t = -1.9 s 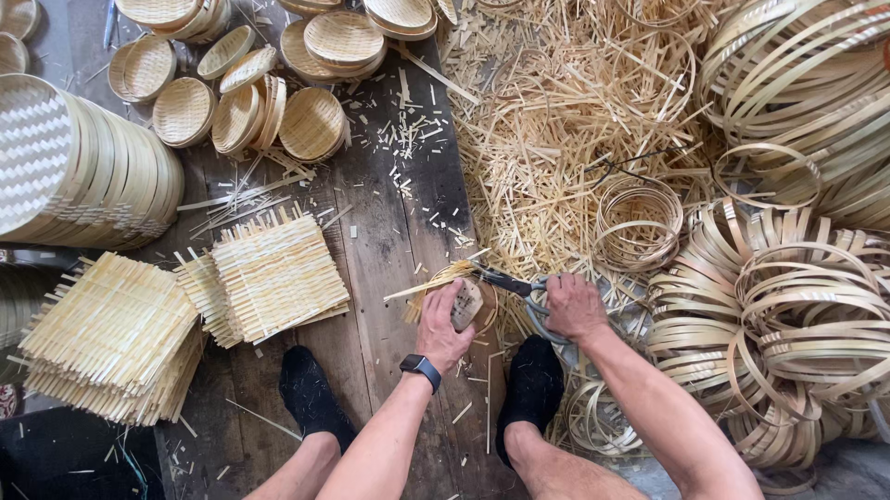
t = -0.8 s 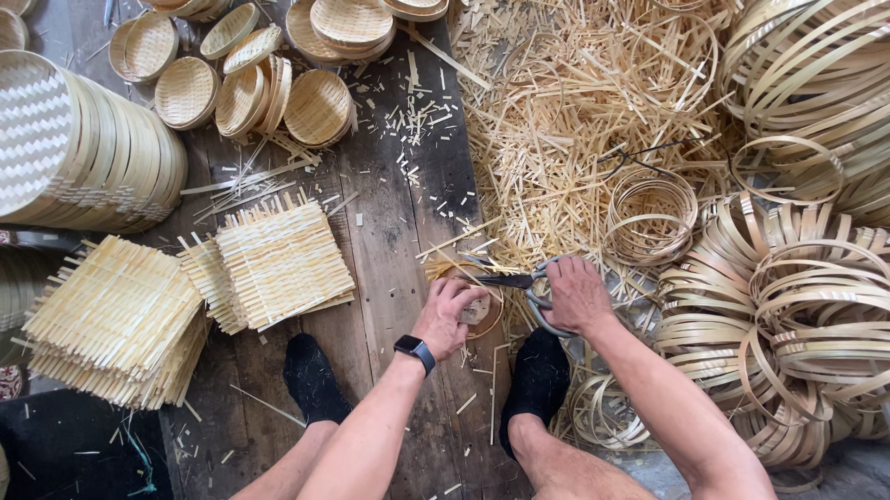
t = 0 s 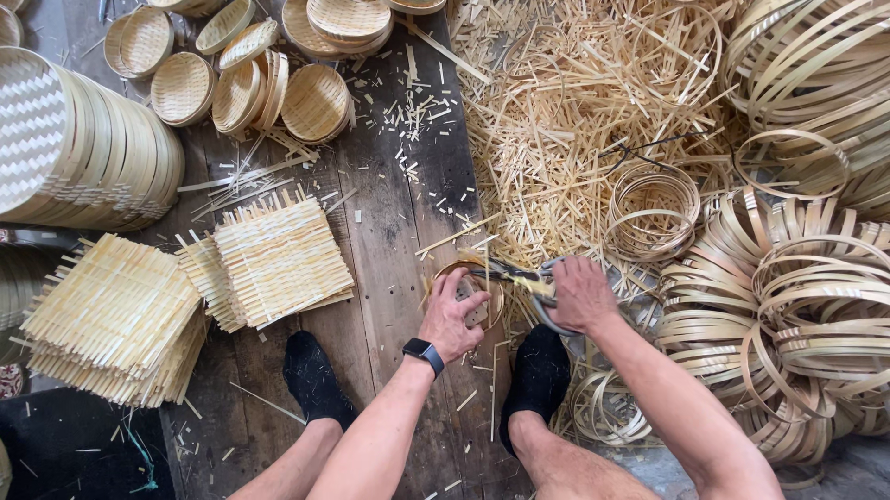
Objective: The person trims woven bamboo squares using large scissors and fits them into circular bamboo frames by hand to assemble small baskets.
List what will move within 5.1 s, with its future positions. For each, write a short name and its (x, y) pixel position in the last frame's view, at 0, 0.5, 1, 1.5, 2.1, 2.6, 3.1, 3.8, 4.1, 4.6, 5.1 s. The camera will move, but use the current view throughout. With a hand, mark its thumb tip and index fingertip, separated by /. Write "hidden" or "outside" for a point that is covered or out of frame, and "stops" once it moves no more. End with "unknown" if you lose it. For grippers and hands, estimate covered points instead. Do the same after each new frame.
large metal scissors: (535, 283) (530, 278) (529, 276) (534, 279) (540, 276) (574, 263) (563, 276) stops
round wooden mold with block handle: (467, 296) (469, 295) (465, 291) (464, 293) (467, 293) (467, 298) (478, 304) (465, 311) (472, 319) (488, 324) (496, 320)
small round woven bamboo basket: (466, 294) (468, 292) (466, 291) (465, 292) (469, 291) (470, 294) (480, 294) (466, 315) (461, 312) (430, 338) (188, 1)
left hand: (474, 329)/(487, 296) (481, 315)/(455, 269) (464, 312)/(458, 266) (482, 321)/(470, 276) (476, 325)/(493, 291) (434, 269)/(425, 266) (455, 275)/(451, 269) (443, 330)/(451, 327) (452, 321)/(451, 309) (435, 296)/(434, 288) (416, 274)/(417, 278)
right hand: (553, 293)/(566, 279) (550, 290)/(561, 274) (564, 283)/(562, 277) (555, 293)/(564, 285) (548, 296)/(569, 278) (574, 296)/(603, 270) (501, 281)/(503, 282) (494, 320)/(499, 320) (481, 329)/(499, 304) (496, 330)/(495, 318) (507, 325)/(510, 304)

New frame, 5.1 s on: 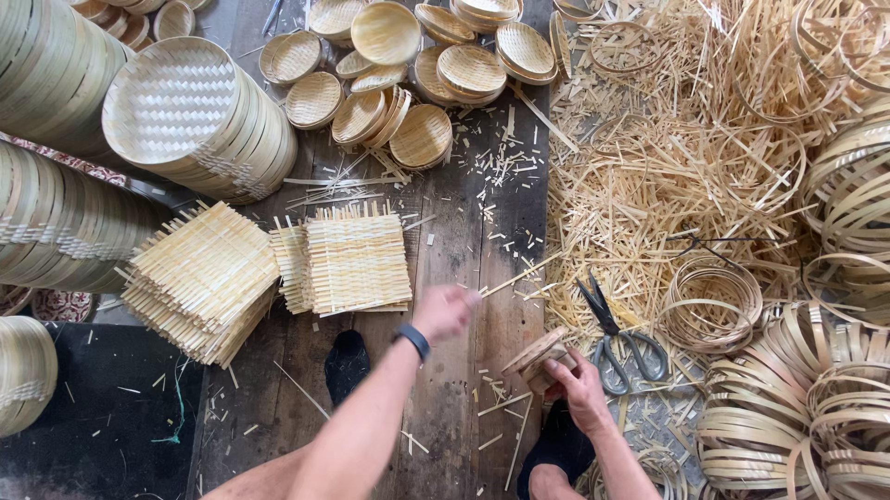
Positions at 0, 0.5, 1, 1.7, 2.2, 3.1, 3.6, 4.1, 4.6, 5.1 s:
round wooden mold with block handle: (540, 357) (496, 339) (491, 332) hidden hidden hidden hidden hidden hidden hidden
small round woven bamboo basket: (385, 32) (410, 43) stops
woven bamboo mat piece: (357, 261) (357, 261) (354, 225) (490, 333) (493, 329) (505, 338) stops
thin bamboo ring: hidden hidden hidden hidden hidden (596, 320) (576, 434) (543, 432) (503, 311) (513, 356)
left hand: (478, 294)/(475, 299) (416, 310)/(423, 283) (361, 257)/(363, 255) (461, 331)/(454, 323) (466, 326)/(449, 311) (539, 308)/(555, 305) (551, 319)/(544, 329) (487, 290)/(507, 357) (438, 273)/(463, 291) (489, 298)/(486, 324)
right hand: (552, 363)/(555, 346) (519, 345)/(513, 333) (539, 343)/(529, 340) (518, 336)/(525, 332) (620, 315)/(632, 316) (626, 347)/(637, 335) (576, 381)/(572, 364) (525, 365)/(524, 357) (574, 305)/(545, 313) (555, 315)/(567, 349)

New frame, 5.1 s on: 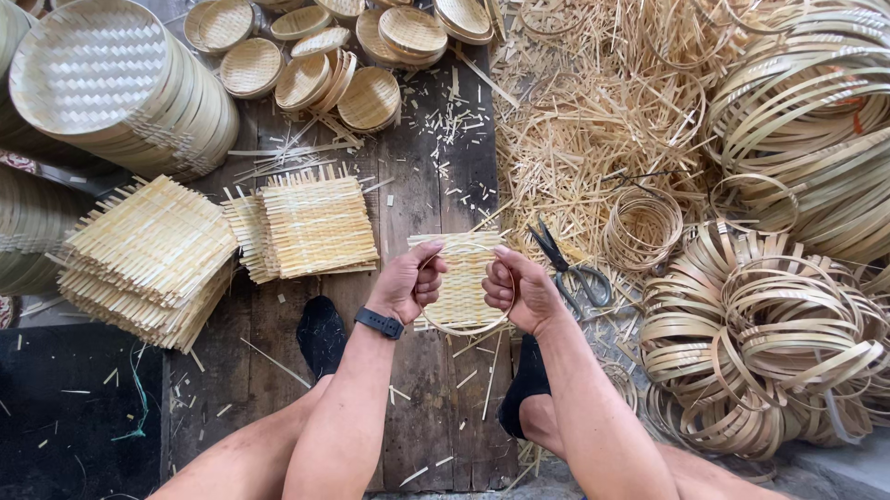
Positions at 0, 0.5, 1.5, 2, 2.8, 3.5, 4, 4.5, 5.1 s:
large metal scissors: (567, 271) (567, 271) (567, 271) (567, 271) (567, 271) (567, 271) (567, 271) (557, 283) (529, 326)
round wooden mold with block handle: hidden hidden hidden hidden hidden hidden (466, 257) (474, 285) (470, 264)
woven bamboo mat piece: (459, 281) (459, 281) (459, 281) (459, 281) (469, 279) (461, 267) (474, 259) (488, 271) (482, 245)
thin bamboo ring: (466, 292) (460, 285) (453, 284) (455, 288) (467, 292) (458, 284) (469, 260) (473, 286) (468, 263)
left hand: (438, 243)/(438, 267) (422, 246)/(429, 264) (421, 283)/(413, 278) (422, 284)/(415, 281) (469, 255)/(470, 250) (457, 244)/(455, 250) (461, 288)/(470, 286) (458, 305)/(495, 276) (488, 280)/(470, 239)
right hand: (499, 248)/(513, 277) (503, 253)/(494, 268) (486, 278)/(492, 269) (486, 282)/(494, 274) (458, 316)/(454, 321) (478, 258)/(488, 271) (611, 284)/(626, 278) (566, 324)/(575, 304) (506, 322)/(512, 341)

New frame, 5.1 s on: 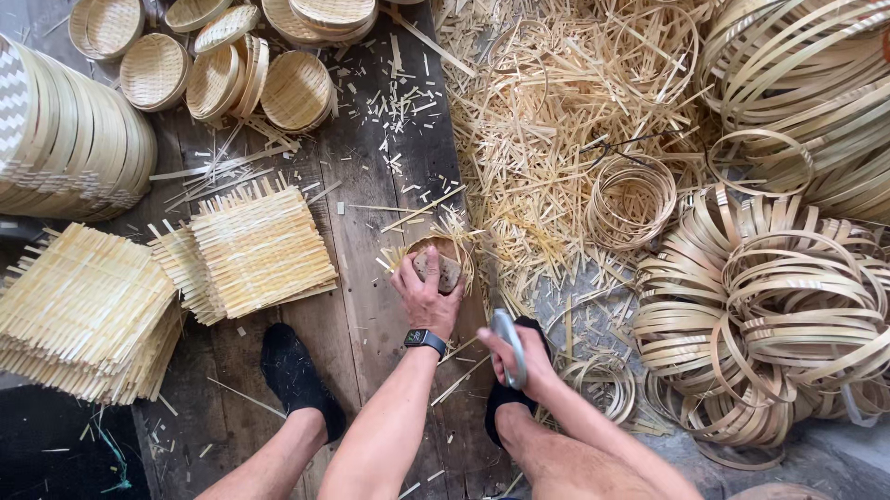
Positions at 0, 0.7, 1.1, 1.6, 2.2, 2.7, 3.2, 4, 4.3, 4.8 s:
large metal scissors: (503, 340) (510, 288) (507, 278) (513, 276) (511, 275) (517, 266) (514, 274) (508, 278) stops
round wooden mold with block handle: (438, 269) (447, 272) (449, 273) (446, 277) (451, 286) (447, 289) (449, 295) (451, 294) (440, 294) (453, 296)
woven bamboo mat piece: (435, 264) (441, 266) (442, 267) (440, 271) (444, 280) (442, 285) (443, 291) (449, 291) (440, 293) (449, 294)
thin bamboo ring: (435, 268) (441, 271) (443, 272) (442, 275) (444, 283) (443, 288) (443, 293) (450, 293) (440, 294) (449, 296)
left hand: (463, 282)/(433, 244) (465, 289)/(433, 255) (465, 293)/(434, 256) (457, 300)/(435, 254) (452, 305)/(448, 264) (440, 309)/(452, 271) (442, 317)/(459, 279) (462, 313)/(444, 268) (454, 307)/(430, 273) (447, 315)/(459, 277)
right hand: (481, 332)/(492, 350) (519, 308)/(539, 295) (519, 293)/(540, 284) (536, 286)/(545, 279) (536, 289)/(542, 273) (523, 289)/(547, 259) (546, 276)/(542, 269) (526, 293)/(537, 272) stops

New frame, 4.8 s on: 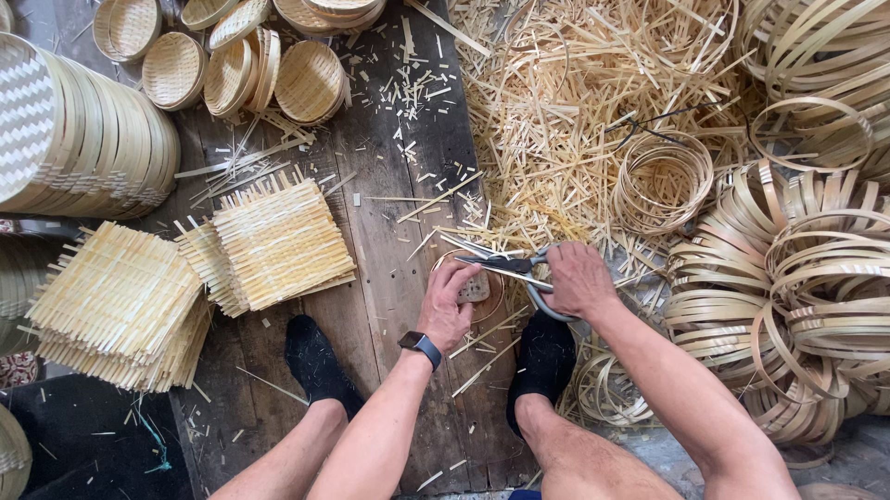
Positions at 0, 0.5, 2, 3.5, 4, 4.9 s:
large metal scissors: (530, 269) (570, 239) (575, 247) stops
round wooden mold with block handle: (470, 286) (461, 284) (468, 278) (467, 288) (442, 286) hidden
woven bamboo mat piece: (284, 243) (284, 243) (284, 243) (284, 243) (275, 248) (438, 280)
left hand: (464, 305)/(475, 267) (439, 256)/(434, 254) (448, 299)/(453, 293) (447, 284)/(443, 277) (300, 285)/(281, 249) (407, 291)/(394, 282)
right hand: (547, 287)/(563, 264) (564, 274)/(592, 240) (490, 300)/(491, 305) (496, 291)/(483, 276) (467, 295)/(464, 290) (485, 286)/(490, 284)

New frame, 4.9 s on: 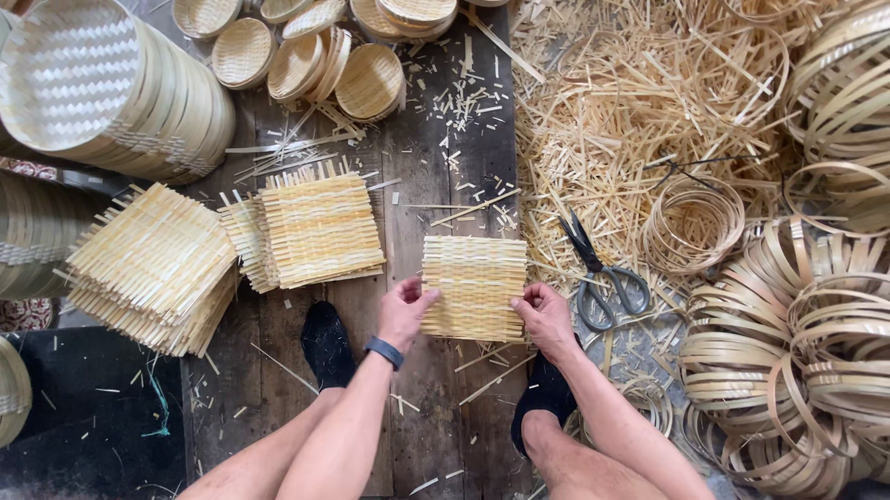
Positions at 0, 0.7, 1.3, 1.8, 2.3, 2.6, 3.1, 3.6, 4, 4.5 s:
thin bamboo ring: hidden hidden (587, 400) (530, 373) (487, 312) (487, 307) (489, 284) (489, 283) (491, 287) (493, 294)
left hand: (439, 294)/(426, 284) (435, 273)/(408, 256) (552, 241)/(553, 328) (469, 252)/(490, 306) (456, 252)/(455, 275) (457, 247)/(448, 271) (454, 270)/(450, 264) (453, 271)/(448, 265) (456, 277)/(450, 271) (459, 281)/(454, 274)
right hand: (513, 301)/(518, 300) (696, 241)/(701, 240) (564, 343)/(557, 323) (495, 306)/(500, 296) (539, 265)/(530, 293) (527, 260)/(534, 294) (525, 277)/(533, 273) (526, 280)/(534, 275) (528, 285)/(537, 279) (530, 289)/(541, 282)

